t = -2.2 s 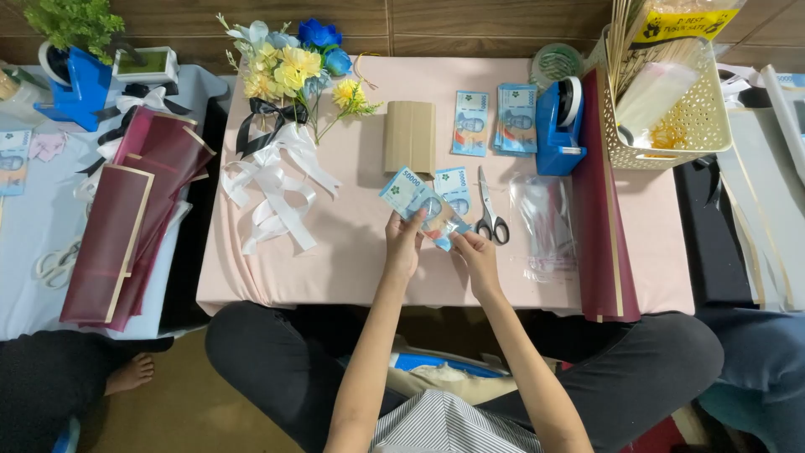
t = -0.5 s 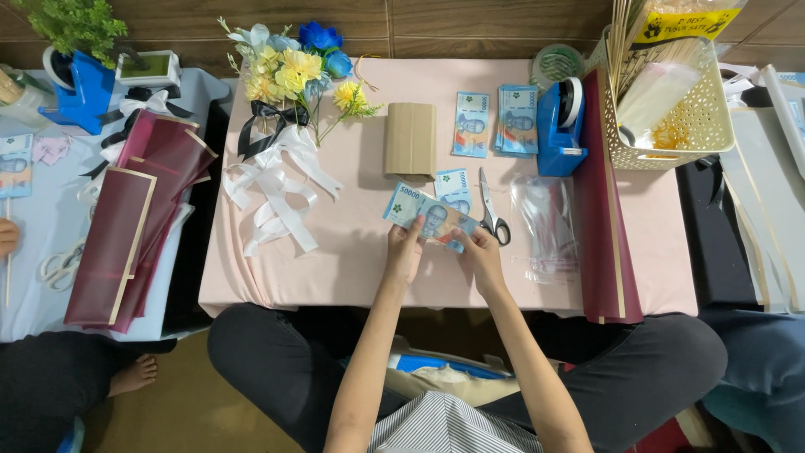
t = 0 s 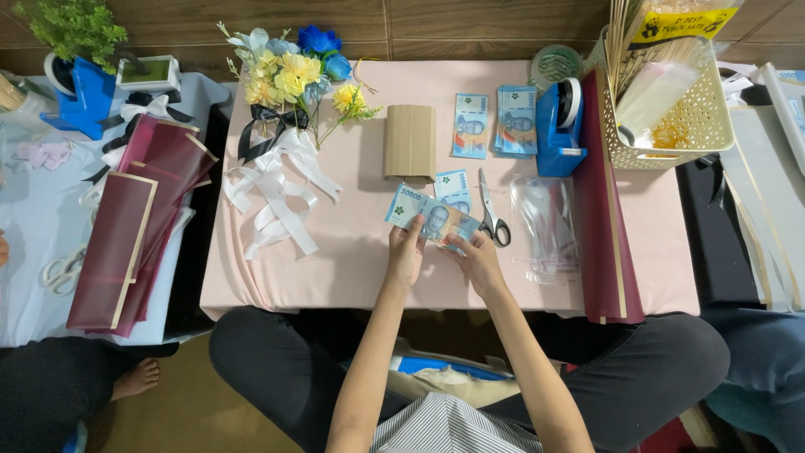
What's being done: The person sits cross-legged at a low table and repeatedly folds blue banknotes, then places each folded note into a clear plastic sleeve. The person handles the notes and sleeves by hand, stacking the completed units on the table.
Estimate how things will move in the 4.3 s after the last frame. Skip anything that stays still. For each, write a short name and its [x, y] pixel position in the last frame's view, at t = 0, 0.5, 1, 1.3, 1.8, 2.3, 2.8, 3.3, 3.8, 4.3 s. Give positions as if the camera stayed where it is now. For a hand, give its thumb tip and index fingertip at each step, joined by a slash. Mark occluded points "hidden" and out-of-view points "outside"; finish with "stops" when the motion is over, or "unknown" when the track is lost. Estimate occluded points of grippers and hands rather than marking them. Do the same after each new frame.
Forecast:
blue banknote in clear plastic sleeve: [433, 218] [434, 222] [431, 219] [430, 221] [430, 221] [428, 221] [425, 220] stops
left hand: [425, 211]/[422, 202] [421, 209]/[419, 200] [414, 212]/[411, 200] [415, 208]/[413, 196] [425, 219]/[417, 204] [407, 210]/[411, 206] [403, 210]/[406, 202] [419, 215]/[414, 203] [377, 204]/[407, 184] [363, 209]/[417, 182]
right hand: [444, 231]/[448, 226] [448, 235]/[455, 225] [452, 235]/[457, 214] [449, 235]/[457, 210] [459, 233]/[460, 228] [453, 232]/[453, 230] [447, 234]/[446, 233] [449, 227]/[449, 222] [438, 240]/[440, 239] [436, 235]/[441, 242]

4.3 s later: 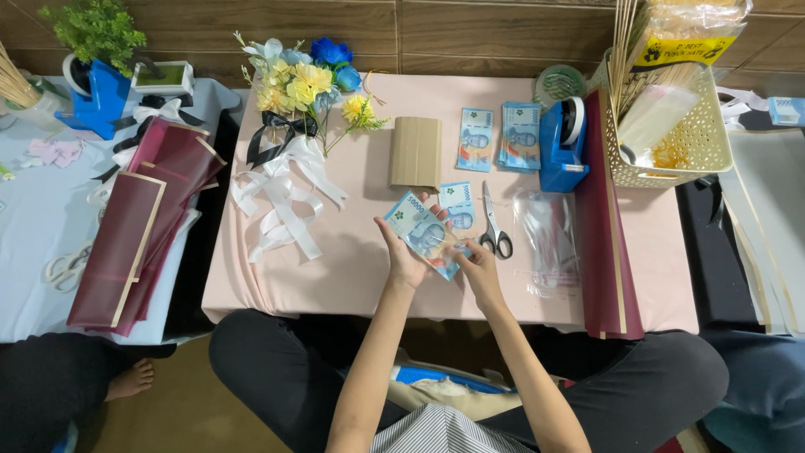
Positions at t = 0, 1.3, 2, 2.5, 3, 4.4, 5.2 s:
blue banknote in clear plastic sleeve: [425, 234] [432, 230] [435, 229] [437, 229] [440, 227] [431, 228] [424, 231]
left hand: [369, 218]/[422, 194] [431, 214]/[438, 193] [434, 210]/[439, 193] [433, 214]/[437, 198] [448, 227]/[442, 198] [437, 222]/[435, 197] [416, 217]/[416, 206]
right hand: [439, 246]/[444, 252] [448, 246]/[452, 258] [449, 244]/[453, 256] [455, 241]/[459, 255] [457, 239]/[459, 252] [451, 238]/[450, 244] [474, 236]/[455, 244]

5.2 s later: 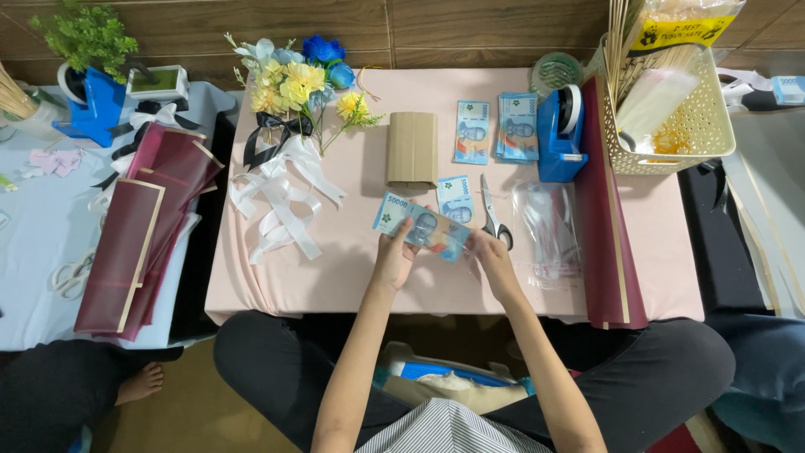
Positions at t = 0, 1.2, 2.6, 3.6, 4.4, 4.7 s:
blue banknote in clear plastic sleeve: [421, 226] [426, 236] [433, 255] [437, 262] [438, 250] [434, 242]
left hand: [413, 213]/[413, 202] [415, 253]/[412, 231] [433, 258]/[439, 256] [438, 265]/[439, 268] [438, 250]/[435, 259] [435, 242]/[429, 252]
right hand: [472, 230]/[453, 239] [459, 238]/[456, 242] [434, 247]/[434, 248] [438, 249]/[437, 253] [442, 236]/[441, 242] [436, 231]/[435, 233]

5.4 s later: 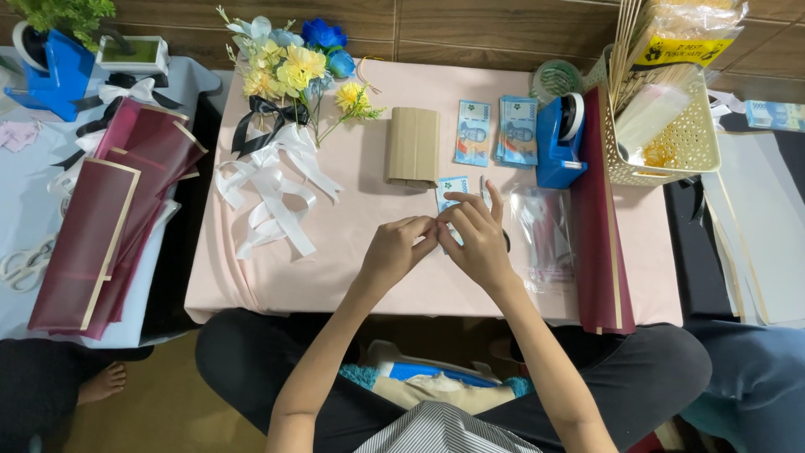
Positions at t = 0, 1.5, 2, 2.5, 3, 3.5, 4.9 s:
blue banknote in clear plastic sleeve: hidden hidden [433, 235] [411, 235] [411, 237] [408, 232] [418, 229]
left hand: [439, 233]/[434, 237] [433, 238]/[428, 244] [424, 225]/[430, 229] [399, 217]/[409, 217] [399, 217]/[410, 218] [393, 215]/[403, 216] [404, 212]/[415, 212]
right hand: [439, 220]/[440, 224] [436, 226]/[437, 230] [472, 193]/[470, 201] [492, 188]/[488, 190] [450, 208]/[451, 209] [481, 191]/[483, 194] [483, 192]/[492, 199]

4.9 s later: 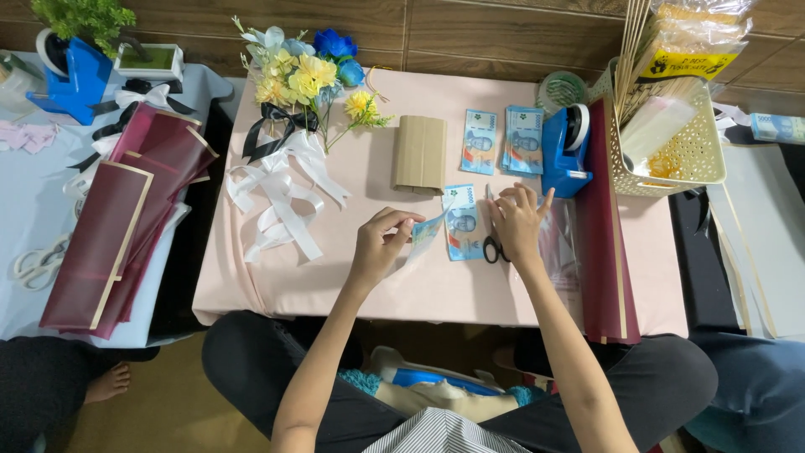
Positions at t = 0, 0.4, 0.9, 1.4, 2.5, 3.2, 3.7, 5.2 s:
blue banknote in clear plastic sleeve: [425, 235] [430, 231] [444, 208] [450, 245] [435, 214] [429, 249] stops
left hand: [411, 219]/[423, 219] [416, 213]/[427, 212] [451, 220]/[456, 204] [438, 222]/[430, 203] [421, 217]/[415, 202] [415, 282]/[412, 272] [413, 292]/[413, 277] [411, 286]/[407, 265]
right hand: [489, 200]/[498, 208] [511, 196]/[507, 193] [447, 230]/[453, 212] [469, 230]/[464, 235] [453, 213]/[454, 211] [450, 281]/[450, 281] [447, 292]/[448, 290] [448, 288]/[451, 289]

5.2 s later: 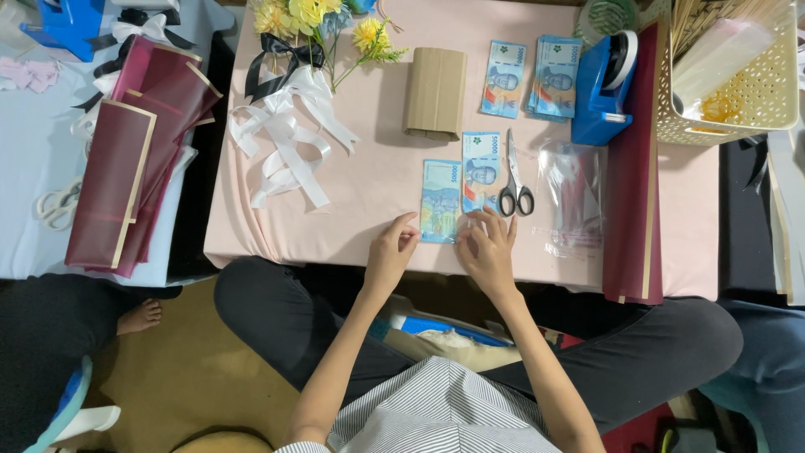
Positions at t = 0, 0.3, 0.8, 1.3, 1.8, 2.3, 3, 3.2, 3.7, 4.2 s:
left hand: [419, 237]/[416, 214] [419, 235]/[412, 209] [417, 234]/[411, 201] [417, 234]/[408, 191] [415, 232]/[404, 189] [415, 228]/[402, 185] [414, 223]/[400, 179] [412, 222]/[400, 178] [411, 222]/[401, 178] [410, 225]/[388, 175]
right hand: [458, 240]/[461, 241] [458, 239]/[464, 241] [460, 236]/[466, 240] [458, 235]/[465, 237] [457, 232]/[465, 234] [456, 229]/[463, 232] [455, 226]/[462, 230] [454, 226]/[461, 229] [456, 226]/[462, 228] [455, 225]/[459, 208]

